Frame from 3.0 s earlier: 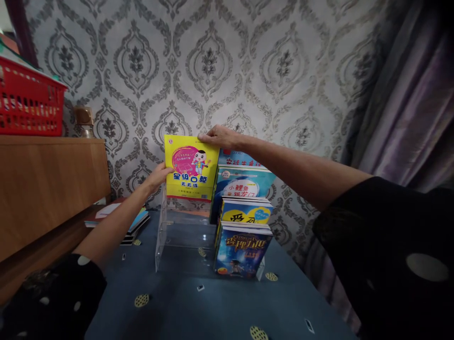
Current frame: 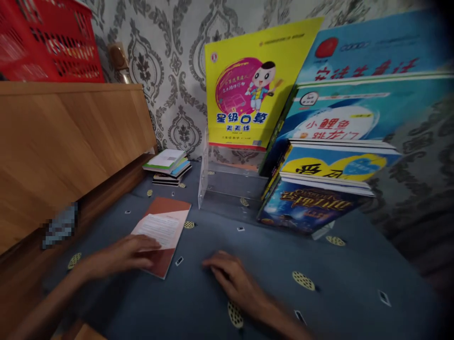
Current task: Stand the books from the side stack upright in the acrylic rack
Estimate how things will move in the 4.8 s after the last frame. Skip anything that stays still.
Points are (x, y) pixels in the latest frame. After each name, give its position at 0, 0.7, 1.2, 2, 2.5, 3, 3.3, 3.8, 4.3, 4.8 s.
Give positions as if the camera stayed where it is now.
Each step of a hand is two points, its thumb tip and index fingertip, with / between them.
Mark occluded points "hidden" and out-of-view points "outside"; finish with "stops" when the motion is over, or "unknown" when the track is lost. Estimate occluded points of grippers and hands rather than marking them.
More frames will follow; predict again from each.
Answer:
brown-bordered picture puzzle book: (159, 233) (171, 262) (215, 286) (214, 281) (212, 278) (216, 279) stops
left hand: (147, 259)/(160, 244) (163, 248)/(166, 225) (200, 268)/(197, 241) (203, 247)/(202, 226) (208, 242)/(207, 225) (229, 249)/(232, 231) (232, 249)/(238, 232) (239, 252)/(249, 236) stops
right hand: (213, 269)/(200, 267) (217, 266)/(205, 259) (217, 267)/(208, 254) (229, 257)/(227, 234) (240, 261)/(237, 240) (243, 261)/(236, 242) (244, 262)/(235, 241) (246, 259)/(236, 245) (248, 258)/(239, 254) (248, 257)/(240, 255)

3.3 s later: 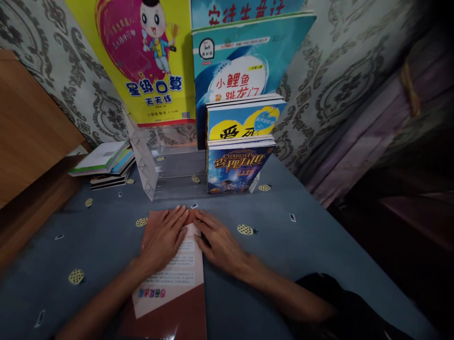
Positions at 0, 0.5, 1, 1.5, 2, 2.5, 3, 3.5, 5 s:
brown-bordered picture puzzle book: (170, 263) (170, 261) (170, 261) (170, 263) (169, 264) (169, 264) (168, 264) (164, 264) (162, 247)
left hand: (186, 229)/(191, 210) (193, 228)/(200, 210) (195, 226)/(201, 211) (195, 227)/(201, 211) (196, 227)/(202, 217) (193, 243)/(206, 234) (200, 313)/(208, 280) (190, 336)/(206, 294) (179, 311)/(199, 291)
right hand: (198, 236)/(188, 220) (198, 232)/(188, 223) (200, 230)/(193, 230) (200, 229)/(194, 230) (207, 221)/(197, 203) (204, 223)/(194, 207) (200, 228)/(193, 215) (197, 230)/(187, 216) (192, 227)/(187, 212)

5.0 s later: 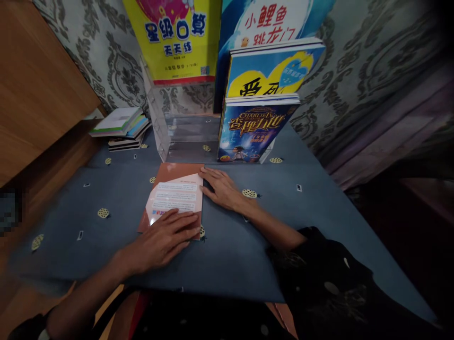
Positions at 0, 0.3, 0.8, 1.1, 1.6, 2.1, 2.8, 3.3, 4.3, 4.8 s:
left hand: (187, 240)/(205, 230) (185, 247)/(203, 236) (184, 202)/(195, 191) (172, 175)/(177, 166) (158, 169)/(168, 163) (157, 170)/(167, 164) (158, 171)/(169, 166) (165, 177)/(172, 168) (168, 179)/(172, 168) (168, 180)/(174, 166)
right hand: (201, 187)/(197, 174) (198, 191)/(197, 174) (196, 200)/(196, 178) (196, 200)/(196, 177) (193, 194)/(194, 174) (155, 208)/(151, 192) (148, 248)/(135, 232) (147, 249)/(136, 231) (191, 183)/(187, 170) (193, 181)/(190, 168)

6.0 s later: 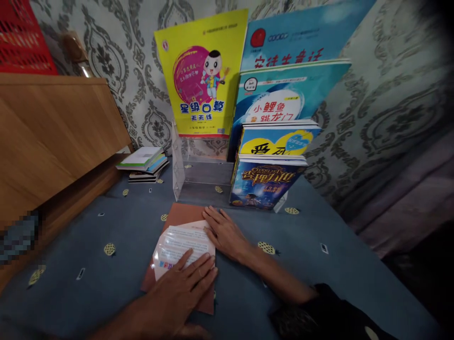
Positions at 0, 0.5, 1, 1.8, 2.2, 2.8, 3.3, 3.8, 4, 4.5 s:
brown-bordered picture puzzle book: (184, 250) (183, 287) (166, 294) (165, 295) (170, 291) (201, 261) (200, 262) (195, 262) stops
left hand: (209, 336)/(220, 273) (208, 338)/(221, 326) unknown
right hand: (207, 230)/(200, 215) (208, 266)/(196, 250) (218, 331)/(197, 277) (210, 291)/(195, 276) (212, 287)/(198, 271) (225, 255)/(221, 248) (225, 260)/(215, 246) (219, 269)/(211, 251) (218, 271)/(210, 251) (220, 275)/(211, 253)

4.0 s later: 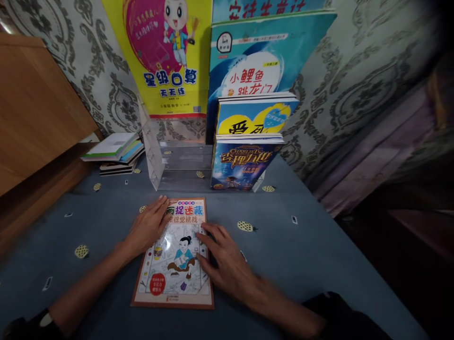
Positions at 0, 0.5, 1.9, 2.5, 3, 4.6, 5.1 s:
brown-bordered picture puzzle book: (177, 248) (175, 249) (175, 243) (174, 245) (171, 246) (177, 244) (172, 237)
left hand: (170, 214)/(171, 201) (190, 215)/(196, 202) (201, 223)/(206, 212) (195, 327)/(214, 299) (191, 321)/(214, 308) (141, 226)/(147, 216) unknown
right hand: (200, 253)/(191, 236) (201, 257)/(192, 238) (205, 207)/(199, 194) (202, 212)/(198, 199) (169, 263)/(155, 260) (200, 268)/(191, 245) unknown

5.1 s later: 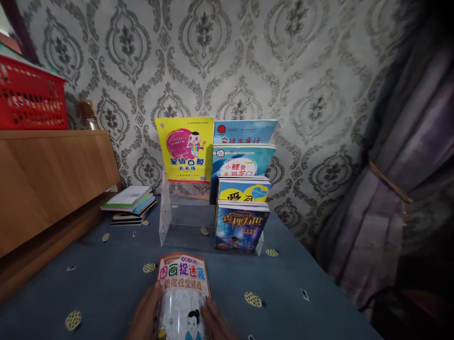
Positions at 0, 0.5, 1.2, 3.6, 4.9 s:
brown-bordered picture puzzle book: (176, 303) (174, 289) (165, 293) (184, 173) (186, 175)

